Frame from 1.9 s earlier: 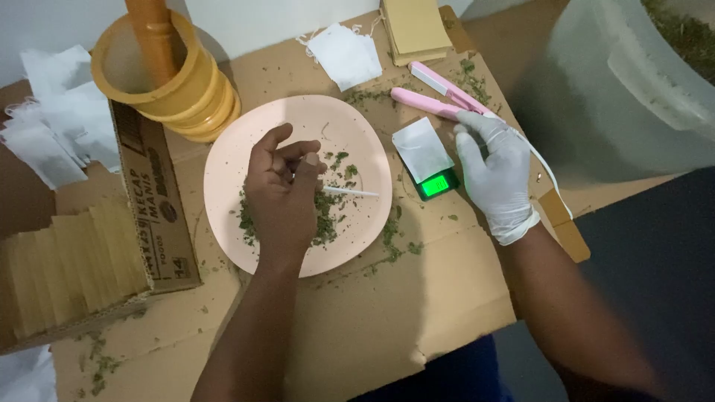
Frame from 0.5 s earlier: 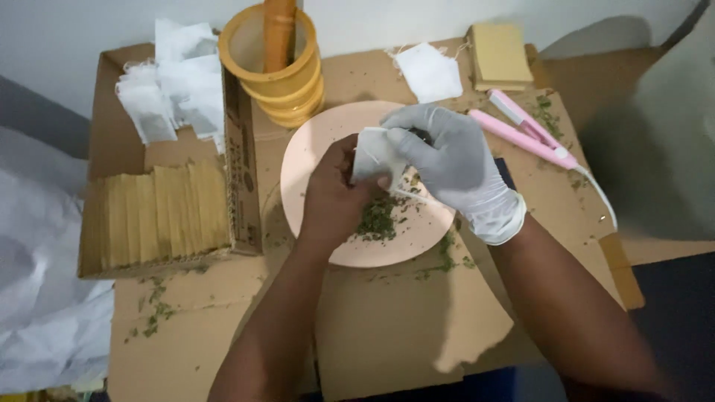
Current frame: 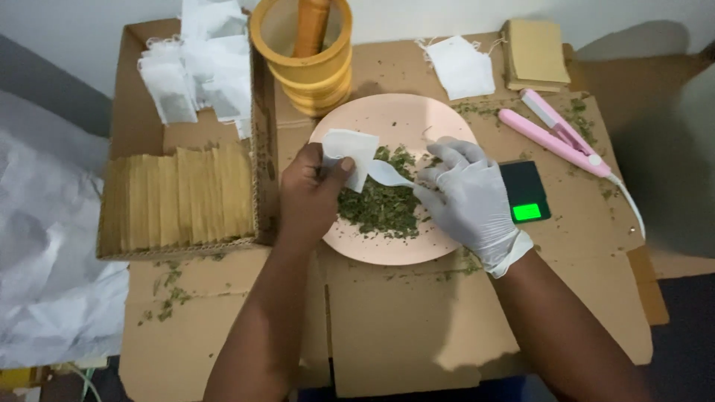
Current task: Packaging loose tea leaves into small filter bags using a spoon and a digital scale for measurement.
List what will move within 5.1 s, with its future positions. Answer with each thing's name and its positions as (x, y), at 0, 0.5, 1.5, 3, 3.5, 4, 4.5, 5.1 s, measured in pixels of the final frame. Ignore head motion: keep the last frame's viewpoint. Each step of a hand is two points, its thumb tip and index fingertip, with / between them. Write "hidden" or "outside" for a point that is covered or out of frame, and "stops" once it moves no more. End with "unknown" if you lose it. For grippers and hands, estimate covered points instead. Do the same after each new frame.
white tea filter bag: (350, 157) (359, 160) (368, 169) (378, 166) (388, 162) (398, 164) (388, 158) (387, 162)
white plastic spoon: (411, 184) (434, 154) (435, 154) (430, 161) (437, 157) (433, 162) (425, 162) (424, 169)
left hand: (345, 158)/(332, 176) (338, 159)/(352, 168) (360, 162)/(363, 163) (377, 181)/(354, 130) (372, 180)/(367, 152) (371, 179)/(369, 155) (359, 170)/(360, 147) (362, 171)/(353, 141)
right hand: (419, 189)/(423, 178) (443, 165)/(445, 162) (456, 166)/(453, 150) (445, 160)/(439, 151) (454, 149)/(447, 150) (451, 162)/(436, 156) (436, 169)/(430, 153) (433, 179)/(422, 160)

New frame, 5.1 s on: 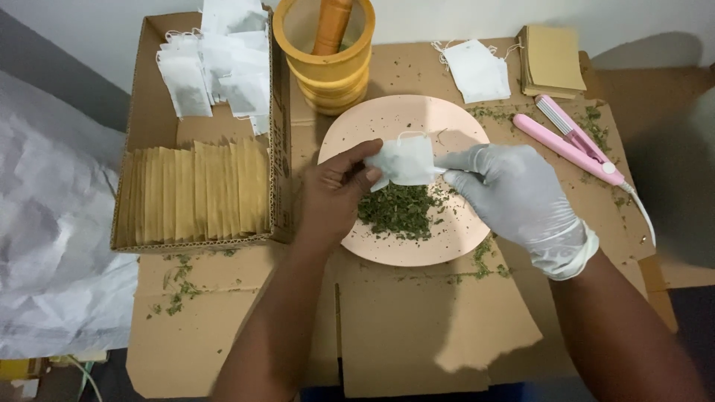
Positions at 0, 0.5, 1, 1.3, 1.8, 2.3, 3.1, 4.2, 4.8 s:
white tea filter bag: (401, 162) (399, 159) (400, 163) (396, 161) (390, 162) (379, 163) (376, 178) (338, 165) (378, 181)
white plastic spoon: (440, 170) (440, 166) (442, 169) (443, 166) (448, 164) (451, 165) (435, 172) (428, 177) hidden
left hand: (377, 170)/(369, 140) (373, 167)/(372, 138) (372, 162)/(370, 139) (367, 159)/(370, 142) (363, 164)/(363, 146) (351, 162)/(358, 144) (384, 186)/(382, 142) (362, 157)/(356, 128) (404, 193)/(357, 126)
right hand: (448, 180)/(438, 161) (447, 178)/(437, 162) (443, 181)/(437, 162) (451, 178)/(444, 162) (458, 171)/(447, 158) (460, 172)/(448, 158) (448, 185)/(441, 166) (441, 189)/(435, 179) (390, 188)/(390, 178)

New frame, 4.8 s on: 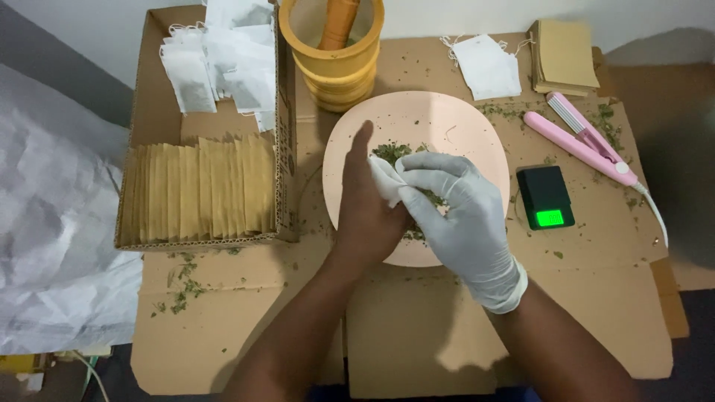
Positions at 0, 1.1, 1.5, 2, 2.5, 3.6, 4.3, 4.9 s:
white tea filter bag: (387, 180) (386, 179) (379, 175) (399, 163) (408, 176) (415, 182) (406, 181) (404, 176)
left hand: (413, 193)/(365, 123) (396, 199)/(377, 128) (405, 180)/(365, 119) (415, 179)/(393, 126) (399, 166)/(405, 159) (393, 162)/(404, 160) (405, 174)/(391, 177) (393, 158)/(398, 163)
right hand: (399, 187)/(400, 176) (454, 120)/(453, 94) (454, 130)/(449, 100) (428, 161)/(428, 130) (429, 166)/(437, 130) (420, 167)/(423, 138) (414, 174)/(419, 143) (421, 175)/(427, 139)

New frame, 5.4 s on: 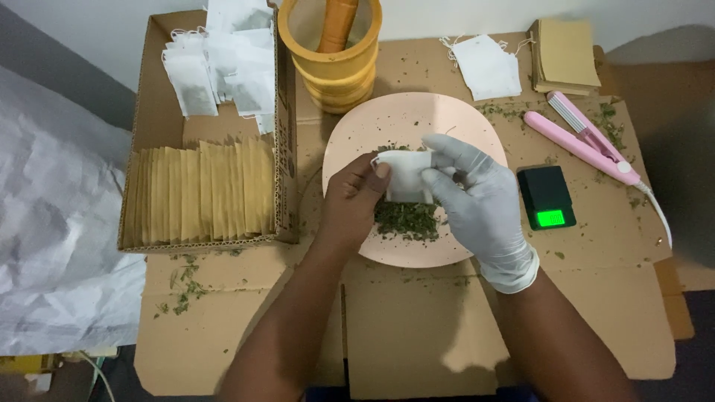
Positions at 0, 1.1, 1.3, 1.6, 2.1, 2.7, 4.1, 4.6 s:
white tea filter bag: (406, 176) (397, 172) (391, 171) (389, 173) (389, 173) (390, 173) (391, 175) (403, 183)
left hand: (388, 156)/(400, 155) (384, 164)/(392, 165) (382, 166)/(389, 160) (382, 168)/(386, 159) (381, 165)/(385, 156) (381, 168)/(385, 157) (383, 171)/(388, 162) (396, 179)/(401, 174)
right hand: (430, 176)/(432, 138) (572, 194)/(562, 179) (574, 196)/(553, 183) (579, 194)/(551, 182) (575, 195)/(549, 183) (623, 185)/(613, 167) (611, 185)/(622, 162) (451, 199)/(468, 157)

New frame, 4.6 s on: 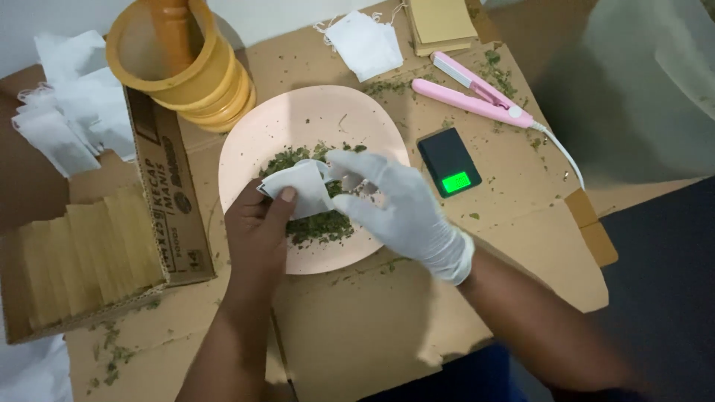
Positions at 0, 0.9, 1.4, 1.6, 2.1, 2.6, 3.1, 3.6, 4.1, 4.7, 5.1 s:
white tea filter bag: (299, 190) (428, 145) (451, 144) stops
right hand: (332, 199)/(331, 154) (432, 156)/(442, 86) (465, 148)/(472, 90) (465, 145)/(471, 91) (471, 130)/(476, 96) (490, 127)/(493, 100) (487, 130)/(492, 102) (486, 129)/(490, 102) (488, 129)/(491, 102) (486, 130)/(487, 103) (470, 130)/(468, 107)

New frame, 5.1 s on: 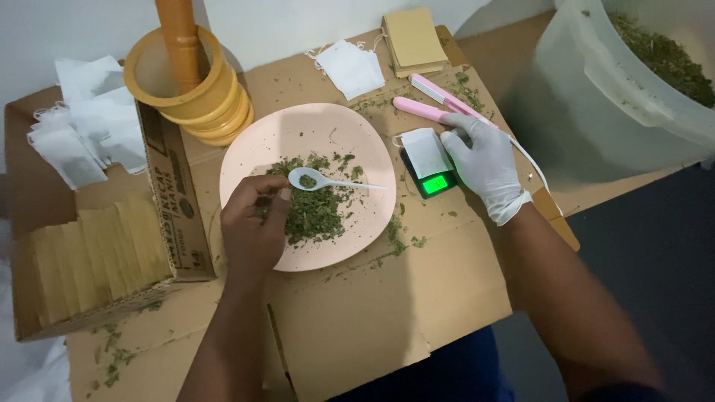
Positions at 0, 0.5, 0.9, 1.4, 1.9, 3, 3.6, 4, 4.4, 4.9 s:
white tea filter bag: (425, 152) (427, 150) (386, 143) (256, 177) (242, 181) (266, 187) (272, 186) (271, 180) (273, 180) (286, 187)
left hand: (279, 188)/(284, 182) (267, 184)/(270, 175) (275, 186)/(276, 173) (249, 179)/(247, 174) (234, 175)/(220, 159) (255, 178)/(250, 179) (257, 180)/(251, 173) (255, 179)/(247, 165) (265, 180)/(256, 165) (278, 186)/(267, 166)
right hand: (444, 137)/(442, 118) (438, 137)/(436, 111) (396, 133)/(396, 83) (267, 167)/(264, 128) (343, 188)/(344, 179) (352, 187)/(351, 181) (356, 188)/(355, 184) (357, 184)/(358, 181) (356, 188)/(356, 183) (316, 171)/(307, 152)

